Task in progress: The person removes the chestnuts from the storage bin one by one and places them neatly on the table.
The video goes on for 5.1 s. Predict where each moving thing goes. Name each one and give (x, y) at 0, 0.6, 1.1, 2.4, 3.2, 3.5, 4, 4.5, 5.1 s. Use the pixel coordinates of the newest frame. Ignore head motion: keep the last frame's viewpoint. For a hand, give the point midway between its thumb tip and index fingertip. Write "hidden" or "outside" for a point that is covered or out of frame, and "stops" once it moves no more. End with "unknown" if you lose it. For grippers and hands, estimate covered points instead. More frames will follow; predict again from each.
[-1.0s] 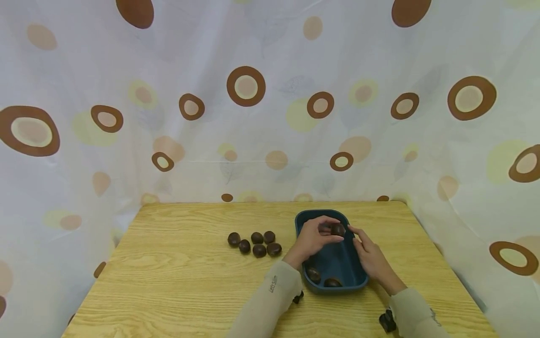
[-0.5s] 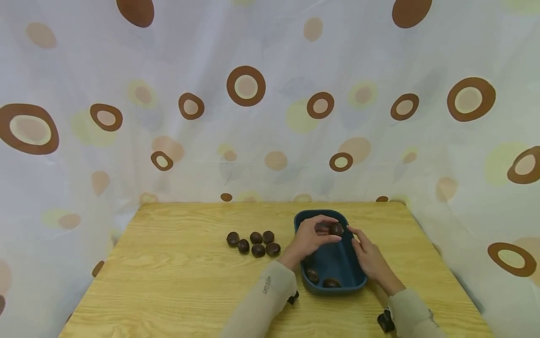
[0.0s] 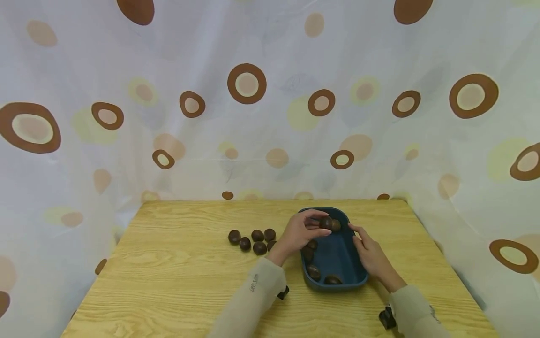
dark brown chestnut: (326, 223) (309, 223) (290, 222) (244, 229) (226, 233) (221, 236) (218, 240) (220, 243) (226, 245)
left hand: (333, 221) (317, 221) (299, 220) (254, 226) (237, 231) (233, 234) (229, 236) (231, 240) (237, 242)

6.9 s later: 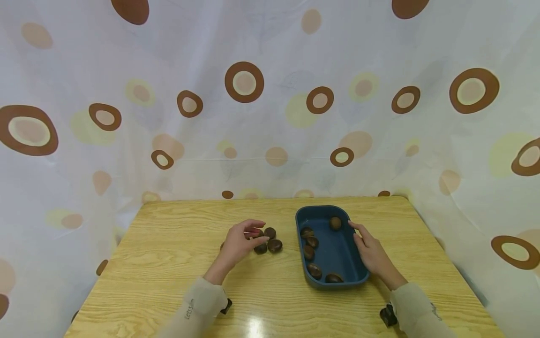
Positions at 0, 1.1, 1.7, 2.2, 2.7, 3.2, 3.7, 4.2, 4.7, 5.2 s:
left hand: (273, 229) (332, 230) (339, 218) (342, 215) (339, 213) (339, 210) (342, 223) (342, 227) (344, 224) (346, 216)

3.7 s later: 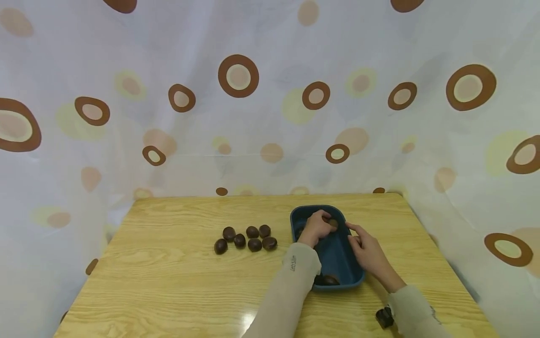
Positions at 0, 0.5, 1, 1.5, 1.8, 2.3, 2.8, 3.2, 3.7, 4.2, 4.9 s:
lighter brown chestnut: (332, 224) (333, 227) (334, 224) (336, 216) (335, 212) (325, 210) (292, 218) (273, 227) (265, 245) (261, 256) (260, 258)
left hand: (338, 220) (337, 225) (339, 222) (341, 214) (341, 210) (331, 209) (300, 216) (281, 225) (273, 242) (269, 252) (268, 254)

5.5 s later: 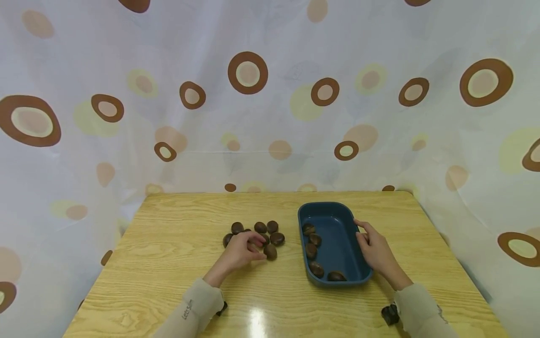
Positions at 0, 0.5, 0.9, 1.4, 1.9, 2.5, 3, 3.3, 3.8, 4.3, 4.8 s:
brown chestnut: (315, 239) (315, 239) (315, 239) (315, 239) (315, 239) (323, 237) (326, 242) (328, 244) (328, 243) (332, 234) (329, 227)
left hand: (272, 246) (281, 237) (297, 242) (314, 242) (333, 225) (335, 233) (338, 240) (339, 243) (341, 240) (343, 231) (341, 225)
right hand: (357, 223) (361, 222) (360, 216) (369, 229) (371, 240) stops

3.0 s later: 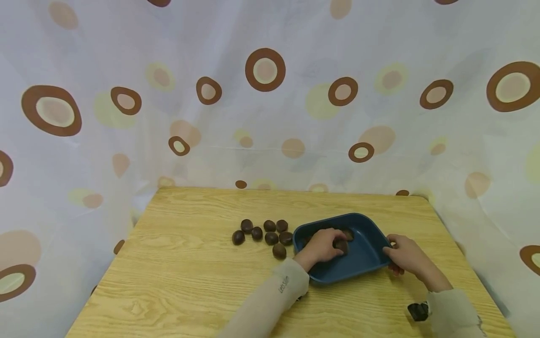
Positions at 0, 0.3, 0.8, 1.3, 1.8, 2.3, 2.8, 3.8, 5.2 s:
brown chestnut: (341, 245) (342, 247) (344, 246) (348, 238) (347, 230) (344, 228) (330, 225) (277, 233) (263, 248)
left hand: (349, 243) (350, 246) (352, 243) (355, 234) (353, 228) (350, 225) (336, 223) (285, 230) (272, 243)
right hand: (385, 248) (385, 248) (385, 248) (385, 248) (384, 248) (384, 247) (383, 236) stops

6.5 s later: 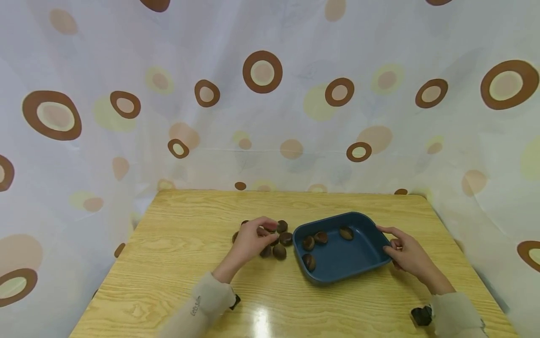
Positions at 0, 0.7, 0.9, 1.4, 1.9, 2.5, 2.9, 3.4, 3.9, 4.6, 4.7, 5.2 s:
brown chestnut: (346, 233) (346, 233) (346, 233) (346, 233) (359, 248) (367, 251) (369, 249) (369, 249) (364, 251) (363, 245) (363, 243) (357, 234)
left hand: (285, 229) (338, 231) (346, 228) (362, 235) (365, 240) (370, 248) (377, 238) (378, 249) (371, 253) (372, 245) (373, 244) (367, 233)
right hand: (380, 232) (380, 234) (382, 238) (387, 250) stops

